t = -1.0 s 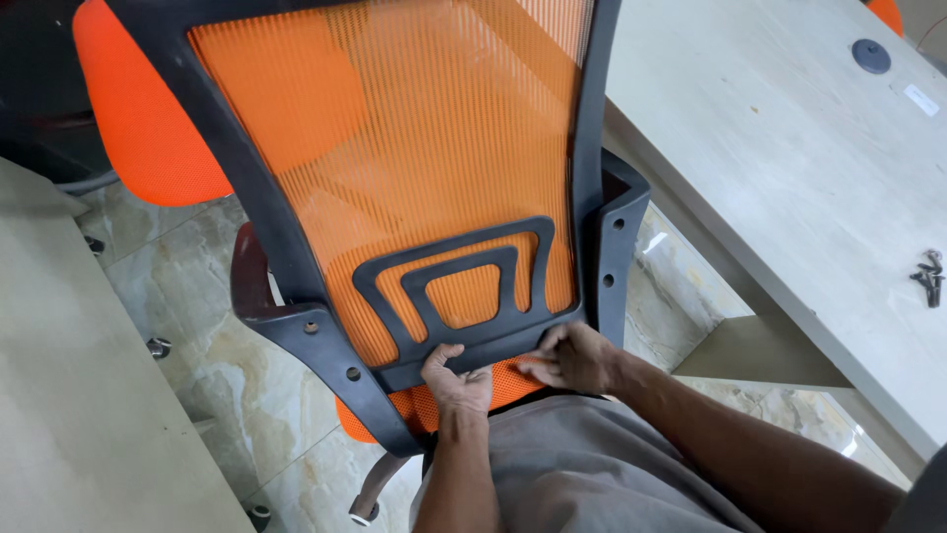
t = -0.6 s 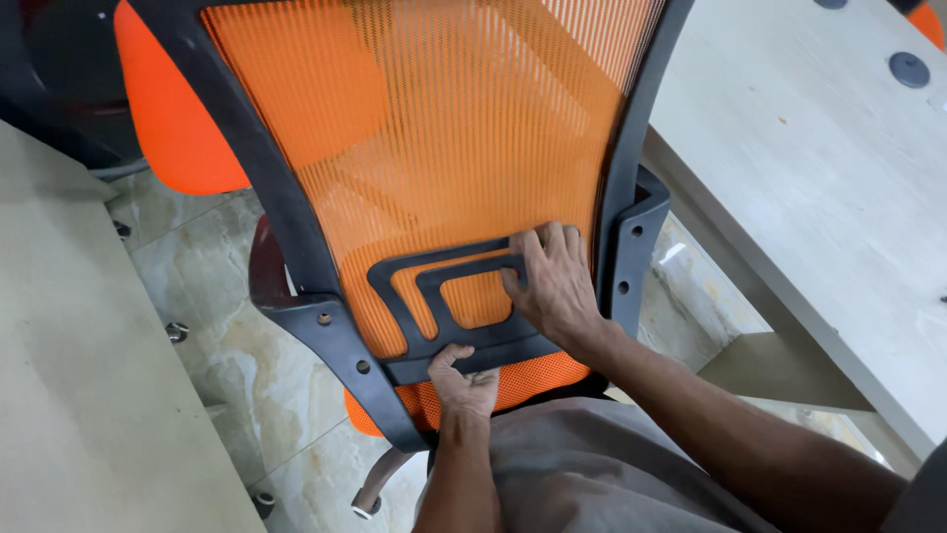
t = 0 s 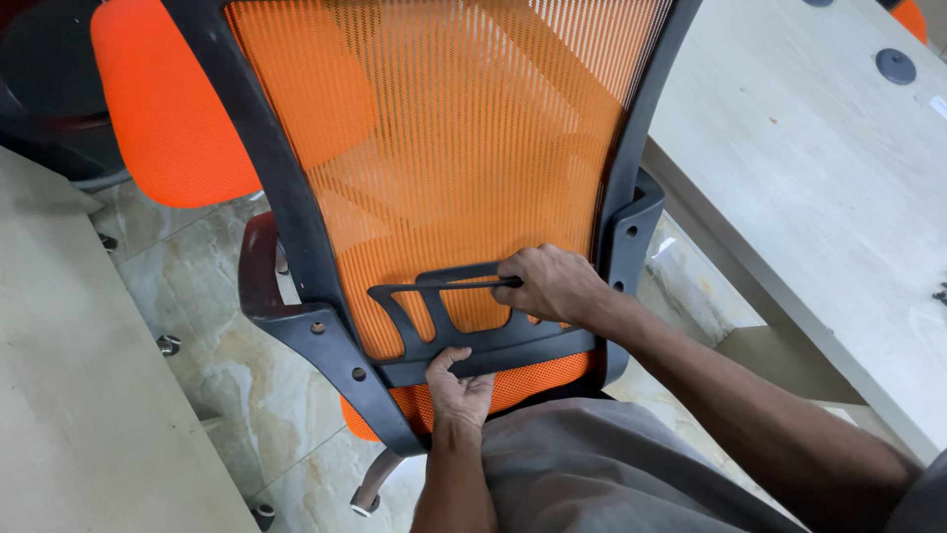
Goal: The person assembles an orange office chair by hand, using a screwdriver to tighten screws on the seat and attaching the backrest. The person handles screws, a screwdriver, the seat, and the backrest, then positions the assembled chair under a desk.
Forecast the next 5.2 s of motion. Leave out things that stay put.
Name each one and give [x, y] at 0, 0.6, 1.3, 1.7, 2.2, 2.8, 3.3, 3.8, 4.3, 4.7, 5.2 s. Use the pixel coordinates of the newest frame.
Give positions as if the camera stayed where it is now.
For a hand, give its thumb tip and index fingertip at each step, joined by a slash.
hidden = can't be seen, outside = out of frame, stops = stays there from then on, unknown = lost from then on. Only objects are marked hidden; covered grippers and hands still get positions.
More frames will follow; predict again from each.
orange mesh chair backrest with black frame: [451, 178] [453, 182] [460, 185] [461, 200] [445, 186] [453, 178] [448, 175] [446, 169] [436, 171] [438, 155] [422, 152]
left hand: [466, 349]/[464, 330] [503, 300]/[478, 272] [493, 295]/[491, 274] [517, 293]/[504, 285] [535, 283]/[496, 293] [533, 285]/[493, 292] [530, 275]/[498, 283] [530, 270]/[494, 281] [530, 269]/[495, 280] [539, 259]/[499, 263] [519, 267]/[485, 255]
right hand: [501, 289]/[522, 299] [502, 286]/[521, 286] [506, 259]/[510, 252] [504, 260]/[500, 248] [549, 289]/[543, 296] [519, 312]/[535, 322] [517, 313]/[526, 310] [519, 304]/[523, 300] [558, 308]/[553, 295] [589, 268]/[580, 259] [671, 248]/[655, 237]

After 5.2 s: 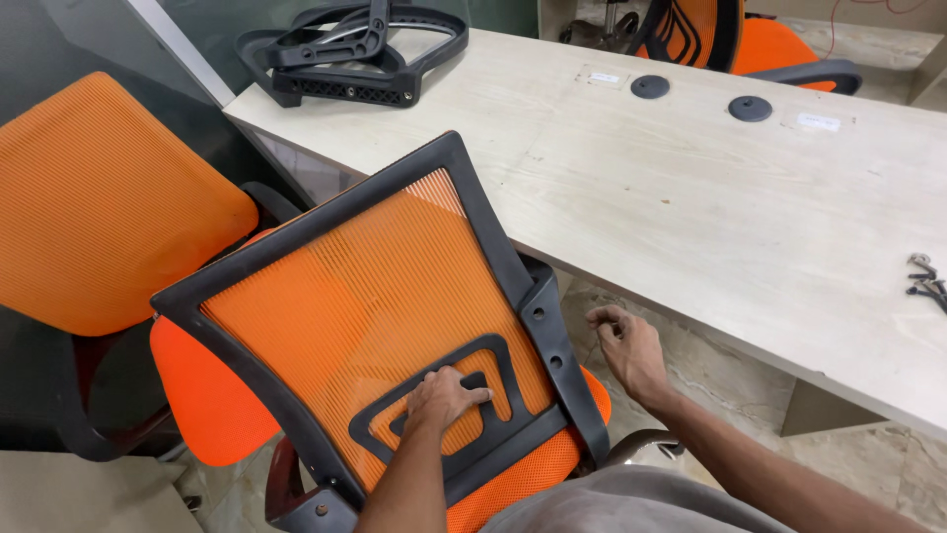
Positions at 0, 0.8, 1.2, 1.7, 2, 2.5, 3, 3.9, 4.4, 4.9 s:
orange mesh chair backrest with black frame: [377, 341] [387, 314] [386, 316] [379, 316] [380, 318] [379, 322] [377, 329] [382, 338] stops
black screw: hidden hidden hidden [935, 280] [945, 291] [885, 294] [587, 355] [563, 354] stops
left hand: [493, 397]/[464, 397] [504, 377]/[474, 392] [503, 375]/[476, 391] [504, 374]/[473, 397] [505, 376]/[473, 401] [504, 378]/[473, 403] [500, 381]/[469, 404] [498, 386]/[470, 409] stops
right hand: [604, 324]/[591, 320] [804, 264]/[810, 248] [891, 299]/[931, 257] [909, 312]/[928, 285] [939, 313]/[946, 287] [865, 293]/[869, 286] [591, 361]/[588, 359] [572, 356]/[572, 355] [561, 358]/[562, 356] [559, 353]/[572, 354]

